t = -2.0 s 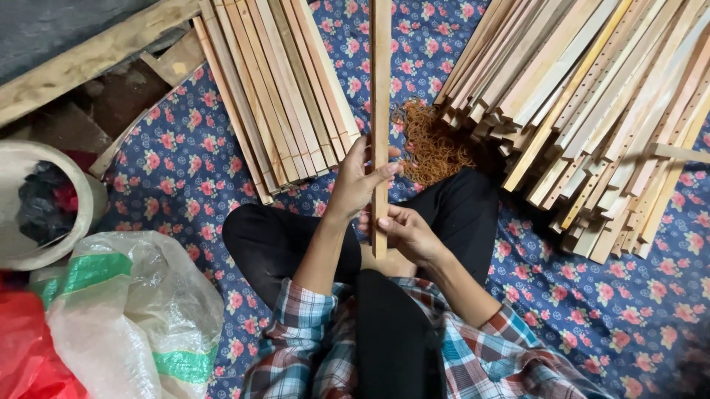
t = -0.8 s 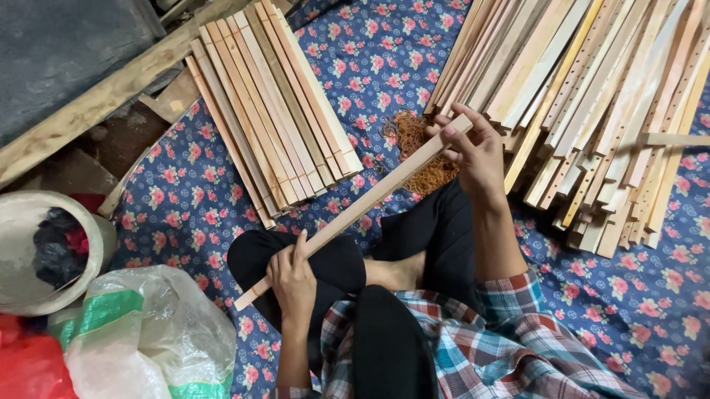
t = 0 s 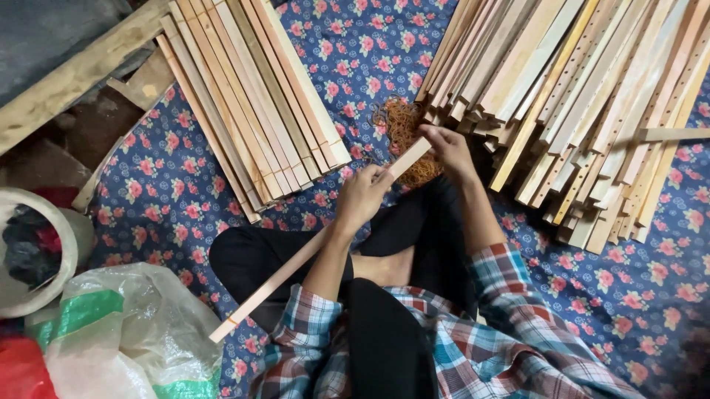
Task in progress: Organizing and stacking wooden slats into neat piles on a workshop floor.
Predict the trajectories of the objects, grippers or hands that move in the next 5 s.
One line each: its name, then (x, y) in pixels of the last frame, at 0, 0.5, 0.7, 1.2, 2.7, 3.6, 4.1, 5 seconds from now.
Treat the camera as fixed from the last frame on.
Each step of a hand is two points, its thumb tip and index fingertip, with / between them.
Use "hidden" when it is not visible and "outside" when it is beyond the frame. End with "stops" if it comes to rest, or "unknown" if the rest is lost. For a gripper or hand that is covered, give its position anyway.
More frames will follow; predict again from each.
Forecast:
banded pair of pale wooden slats: (322, 239) (308, 255) (307, 255) (307, 266) (297, 279) (269, 283) (246, 145) (326, 130)
orange rubber band: hidden hidden hidden (418, 154) (374, 184) (395, 215) (378, 226) (374, 231)
left hand: (393, 175)/(387, 181) (378, 184)/(375, 190) (377, 185)/(374, 193) (374, 195)/(374, 199) (363, 193)/(364, 194) (376, 227)/(378, 236) (367, 174)/(359, 135) (375, 210)/(356, 186)
right hand: (427, 130)/(422, 127) (403, 141)/(406, 137) (408, 140)/(408, 139) (418, 156)/(417, 147) (386, 197)/(384, 185) (403, 209)/(403, 186) (382, 234)/(376, 239) (366, 238)/(361, 237)

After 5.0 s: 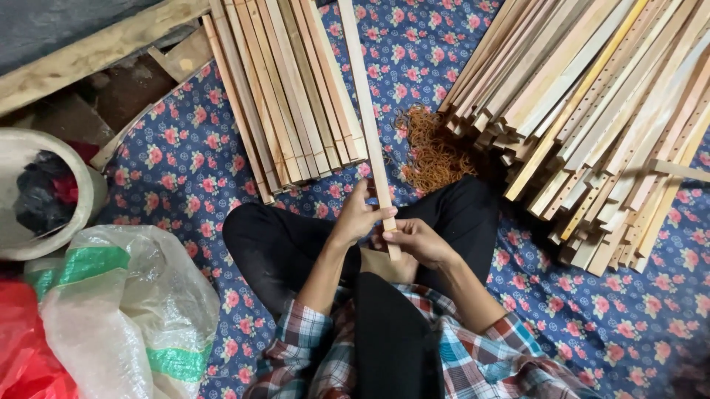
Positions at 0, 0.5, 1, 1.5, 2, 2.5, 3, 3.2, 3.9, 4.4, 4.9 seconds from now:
banded pair of pale wooden slats: (368, 122) (373, 124) (283, 98) (239, 94) (247, 73) (249, 78) (252, 84) stops
pinkish wooden slat: hidden hidden hidden hidden hidden hidden (547, 44) (547, 44) (563, 45) (484, 150) (467, 148)
orange rubber band: (390, 231) (387, 232) (330, 215) hidden hidden hidden hidden hidden hidden hidden hidden
left hand: (394, 211)/(378, 186) (395, 213)/(380, 190) (331, 192)/(315, 174) (274, 152)/(258, 141) (282, 145)/(267, 132) (288, 149)/(262, 140) (407, 210)/(407, 201) (420, 218)/(420, 208) (431, 162)/(431, 161) (470, 171)/(473, 159) (453, 170)/(458, 158)
right hand: (383, 236)/(377, 235) (385, 232)/(377, 225) (318, 212)/(318, 200) (264, 169)/(270, 165) (280, 154)/(286, 144) (291, 174)/(296, 173) (459, 161)/(456, 161) (502, 119)/(485, 124) (493, 138)/(483, 145) (433, 244)/(434, 243) (514, 113)/(527, 112)

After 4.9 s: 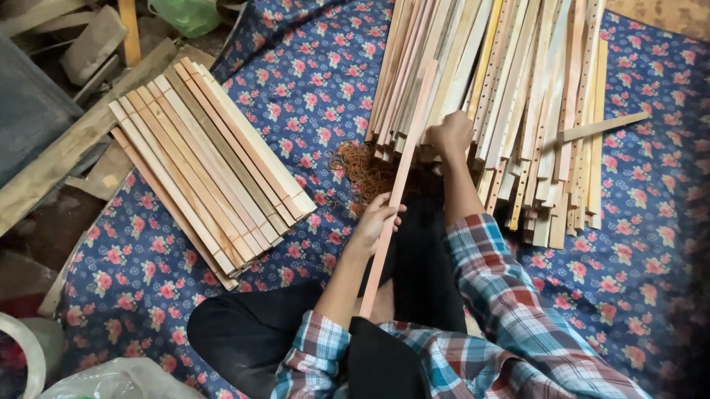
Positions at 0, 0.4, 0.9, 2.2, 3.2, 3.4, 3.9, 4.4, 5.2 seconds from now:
pinkish wooden slat: (398, 188) (395, 187) (395, 190) (389, 199) (309, 302) (305, 314) (306, 316) (307, 310) (287, 324)
pale yellow wooden slat: (464, 58) (464, 56) (459, 56) (398, 197) (308, 315) (302, 329) (304, 329) (305, 321) (283, 332)
left hand: (395, 209)/(396, 194) (392, 206)/(392, 195) (392, 208)/(392, 196) (395, 202)/(392, 201) (293, 337)/(279, 310) (310, 326)/(293, 306) (309, 328)/(297, 303) (351, 245)/(341, 230) (353, 230)/(356, 235)
right hand: (431, 135)/(443, 130) (432, 135)/(437, 129) (419, 130)/(433, 119) (378, 296)/(380, 281) (371, 197)/(380, 165) (360, 207)/(365, 176) (377, 192)/(369, 176) (377, 191)/(374, 174) (370, 199)/(375, 200)

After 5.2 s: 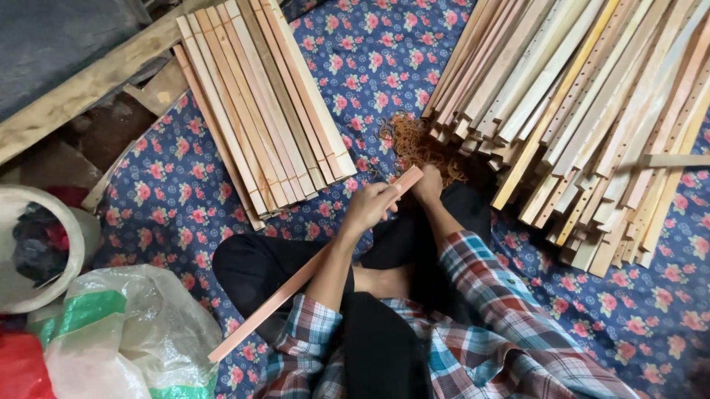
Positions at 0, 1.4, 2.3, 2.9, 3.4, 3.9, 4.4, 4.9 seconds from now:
pinkish wooden slat: (316, 264) (321, 279) (305, 264) (281, 252) (335, 135) (372, 145) (369, 155) (408, 197)
pale yellow wooden slat: (318, 267) (323, 282) (307, 266) (281, 255) (335, 137) (370, 147) (367, 157) (411, 203)
orange rubber band: hidden (403, 200) (396, 218) (401, 213) (395, 230) (390, 248) (379, 262) (308, 291)
left hand: (398, 193)/(398, 199) (394, 197)/(391, 197) (375, 185)/(378, 183) (400, 224)/(399, 211) (376, 147)/(339, 106) (400, 178)/(390, 167) (394, 182)/(386, 172) (359, 264)/(344, 261)
right hand: (413, 171)/(418, 173) (413, 225)/(409, 205) (436, 244)/(430, 267) (414, 211)/(425, 187) (394, 242)/(383, 238) (384, 221)/(376, 226) (373, 249)/(358, 248) (479, 145)/(452, 130)

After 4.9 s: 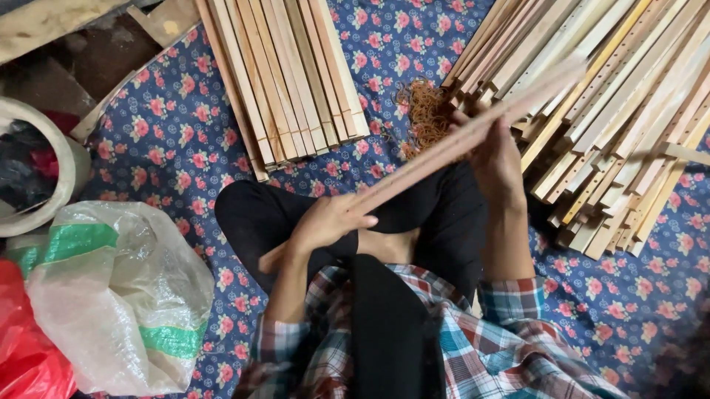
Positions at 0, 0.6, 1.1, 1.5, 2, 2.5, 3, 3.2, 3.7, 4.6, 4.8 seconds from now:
pinkish wooden slat: (427, 162) (334, 213) (319, 225) (325, 219) (325, 216) (332, 223) (334, 227) (330, 229) (331, 229) (273, 175) (271, 101)
pale yellow wooden slat: (429, 168) (336, 218) (321, 228) (327, 224) (327, 219) (334, 226) (337, 231) (332, 233) (333, 233) (273, 178) (269, 104)
orange rubber band: (316, 247) (228, 273) (222, 288) (228, 280) (229, 278) (230, 282) (228, 281) (225, 284) (245, 309) (127, 152) (134, 13)
orange rubber band: hidden hidden hidden hidden (453, 132) (455, 161) (447, 171) (427, 178) (430, 187) (434, 198) (419, 195)
left hand: (371, 224)/(354, 221) (396, 207)/(379, 179) (406, 175)/(397, 172) (409, 174)/(397, 170) (407, 166)/(397, 172) (418, 180)/(406, 182) (422, 190)/(414, 193) (424, 185)/(417, 188) (407, 159)/(399, 169) (417, 195)/(404, 196) (407, 183)/(402, 165)
right hand: (507, 115)/(478, 100) (426, 146)/(417, 153) (476, 113)/(447, 127) (438, 128)/(444, 124) (451, 133)/(452, 132) (456, 170)/(460, 149) (445, 180)/(451, 131) (428, 183)/(437, 150) (475, 212)/(471, 233) (442, 212)/(431, 186) (424, 203)/(415, 187)

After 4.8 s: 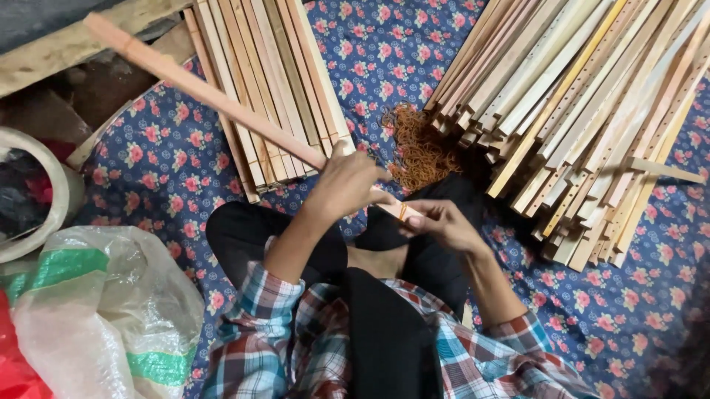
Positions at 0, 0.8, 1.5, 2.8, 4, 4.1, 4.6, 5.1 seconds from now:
pinkish wooden slat: (257, 124) (356, 111) (370, 114) (355, 125) (346, 114) (335, 105) (280, 77) (272, 66)
pale yellow wooden slat: (256, 127) (352, 113) (365, 116) (352, 127) (343, 117) (332, 108) (278, 79) (270, 69)
orange rubber band: (403, 212) (384, 225) (386, 229) hidden hidden hidden hidden hidden
left hand: (390, 201)/(386, 183) (381, 139)/(379, 180) (400, 150)/(387, 189) (387, 173)/(376, 189) (376, 170)/(374, 181) (364, 163)/(365, 169) (306, 146)/(293, 135) (296, 139)/(286, 134)
right hand: (408, 220)/(400, 204) (381, 214)/(373, 215) (371, 246)/(385, 248) (369, 230)/(365, 243) (360, 233)/(363, 209) (352, 227)/(353, 206) (305, 155)/(304, 144) (300, 146)/(299, 141)

